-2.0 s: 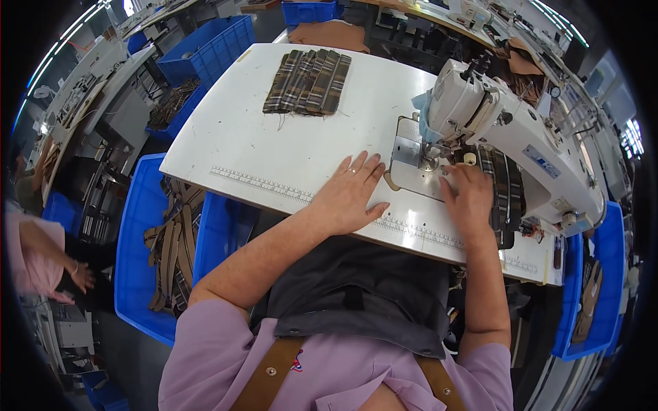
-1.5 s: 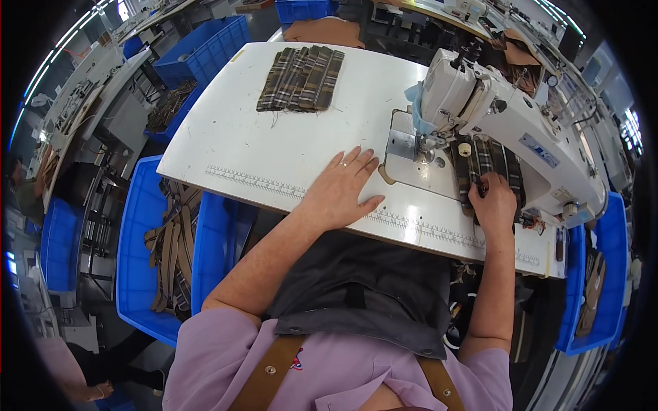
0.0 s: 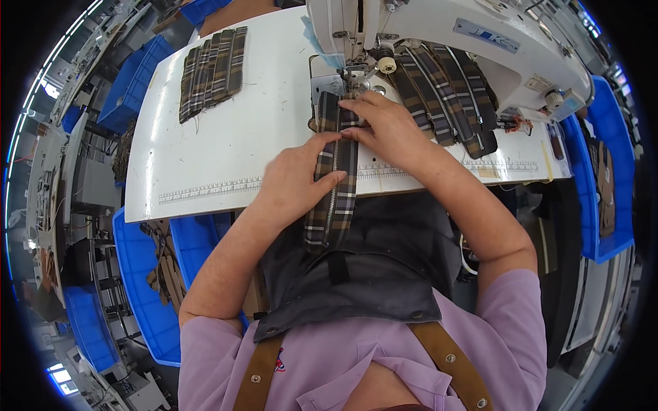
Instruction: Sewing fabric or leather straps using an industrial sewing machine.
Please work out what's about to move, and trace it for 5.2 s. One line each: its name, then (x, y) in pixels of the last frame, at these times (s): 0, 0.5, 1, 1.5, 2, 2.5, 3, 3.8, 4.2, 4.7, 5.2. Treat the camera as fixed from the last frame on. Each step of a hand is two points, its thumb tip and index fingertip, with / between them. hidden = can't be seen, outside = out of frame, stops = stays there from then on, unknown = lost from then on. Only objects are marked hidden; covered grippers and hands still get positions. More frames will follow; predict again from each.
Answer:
plaid fabric zipper strip: (333, 173) (345, 168) (341, 167) (340, 162) (335, 128) (328, 94) (320, 73) (296, 76) (263, 181) (322, 170) (338, 170)
left hand: (336, 177)/(332, 135) (348, 152)/(340, 95) (349, 153)/(341, 93) (344, 150)/(342, 101) (342, 146)/(344, 110) (338, 141)/(344, 112) (332, 115)/(340, 100) (312, 119)/(305, 102) (239, 198)/(254, 169) (346, 164)/(332, 101) (364, 156)/(336, 97)
right hand: (346, 133)/(342, 103) (353, 122)/(354, 102) (354, 121)/(356, 101) (353, 126)/(355, 99) (353, 126)/(353, 98) (354, 124)/(353, 95) (353, 126)/(354, 99) (355, 125)/(355, 103) (355, 124)/(356, 104) (352, 127)/(347, 106) (357, 124)/(354, 103)

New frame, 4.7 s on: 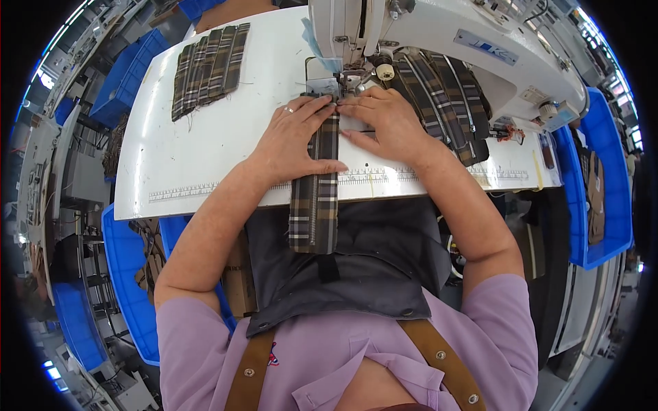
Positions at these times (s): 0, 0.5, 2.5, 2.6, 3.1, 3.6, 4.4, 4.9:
plaid fabric zipper strip: (316, 175) (332, 174) (353, 153) (355, 156) (332, 137) (328, 108) (315, 60) (313, 45)
left hand: (340, 170)/(329, 106) (358, 163)/(333, 102) (361, 135)/(357, 112) (363, 137)/(359, 116) (344, 142)/(344, 112) (342, 145)/(343, 115) (336, 113)/(338, 96) (320, 91)/(327, 84)
right hand: (348, 133)/(344, 112) (353, 130)/(351, 109) (369, 119)/(360, 93) (371, 120)/(362, 95) (352, 127)/(349, 98) unknown

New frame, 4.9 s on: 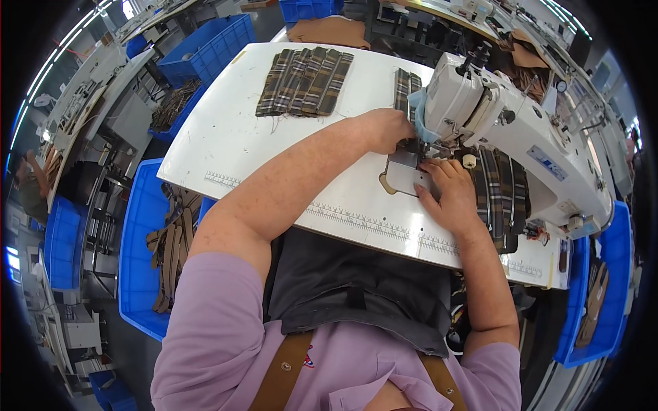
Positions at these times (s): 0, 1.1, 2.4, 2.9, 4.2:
plaid fabric zipper strip: (407, 103) (340, 83) stops
plaid fabric zipper strip: hidden (475, 186) (473, 219) (366, 211) (381, 222)
left hand: (397, 145)/(404, 141) (341, 225)/(332, 188) (375, 229)/(371, 216) (375, 211)/(357, 162) (401, 191)/(409, 165)
right hand: (422, 188)/(426, 167) (465, 186)/(479, 171) (481, 233)/(486, 239) (386, 265)/(399, 257) (411, 196)/(421, 175)

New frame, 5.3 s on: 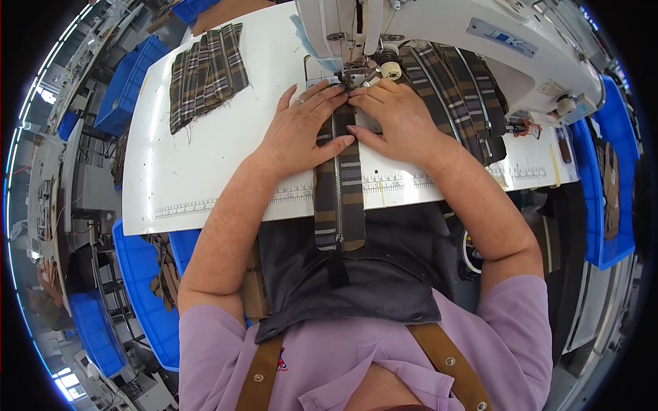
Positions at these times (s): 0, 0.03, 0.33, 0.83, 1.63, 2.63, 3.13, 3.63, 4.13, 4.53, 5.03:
plaid fabric zipper strip: (338, 170) (338, 170) (339, 166) (335, 129) (324, 83) (291, 114) (260, 167) (269, 187) (270, 193) (286, 193) (314, 196)
left hand: (347, 139)/(341, 95) (348, 142)/(341, 95) (351, 157)/(348, 107) (351, 153)/(347, 110) (340, 126)/(344, 106) (329, 169)/(315, 167) (254, 226)/(254, 224) (261, 229)/(256, 229) (259, 224)/(249, 215) (286, 224)/(245, 190) (324, 174)/(312, 131)
right hand: (354, 129)/(355, 103) (354, 130)/(355, 103) (356, 133)/(356, 99) (356, 130)/(355, 98) (358, 129)/(357, 97) (379, 114)/(365, 101) (250, 190)/(234, 184) (276, 171)/(274, 158) (284, 179)/(275, 177) (286, 182)/(290, 171) (337, 153)/(339, 139)

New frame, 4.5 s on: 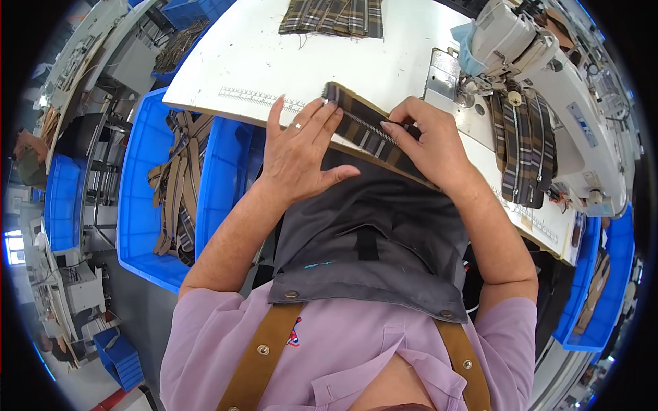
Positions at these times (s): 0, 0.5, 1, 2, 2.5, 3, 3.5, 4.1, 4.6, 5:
plaid fabric zipper strip: (378, 137) (388, 155) (407, 147) (415, 152) (425, 124) (434, 95) (441, 68) (445, 50) (377, 10) (366, 14)
left hand: (358, 164)/(337, 115) (411, 142)/(415, 104) (441, 125)/(442, 93) (438, 130)/(445, 95) (438, 136)/(445, 100) (437, 131)/(446, 101) (440, 127)/(447, 101) (430, 82)/(446, 83) (365, 43)/(366, 39) (404, 127)/(410, 88)
right hand: (387, 127)/(395, 121) (432, 131)/(437, 122) (450, 124)/(455, 107) (450, 122)/(458, 105) (447, 125)/(458, 104) (448, 123)/(458, 104) (452, 124)/(460, 102) (456, 123)/(462, 104) (456, 117)/(457, 98) (471, 118)/(478, 112)

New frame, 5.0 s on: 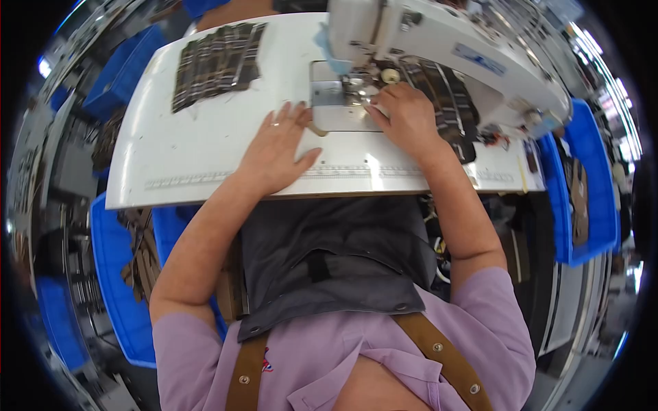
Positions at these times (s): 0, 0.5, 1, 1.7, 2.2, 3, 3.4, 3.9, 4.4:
plaid fabric zipper strip: hidden (421, 122) (390, 161) (332, 171) (334, 166) (336, 126) (335, 100) (334, 80) (323, 62)
left hand: (314, 150)/(308, 111) (313, 148)/(306, 110) (360, 111)/(358, 105) (337, 125)/(339, 101) (340, 124)/(344, 97) (338, 126)/(344, 100) (340, 124)/(342, 104) (340, 118)/(342, 100) (338, 97)/(336, 82)
right hand: (376, 113)/(381, 103) (410, 107)/(434, 97) (402, 149)/(409, 160) (350, 137)/(354, 112) (352, 129)/(355, 105) stops

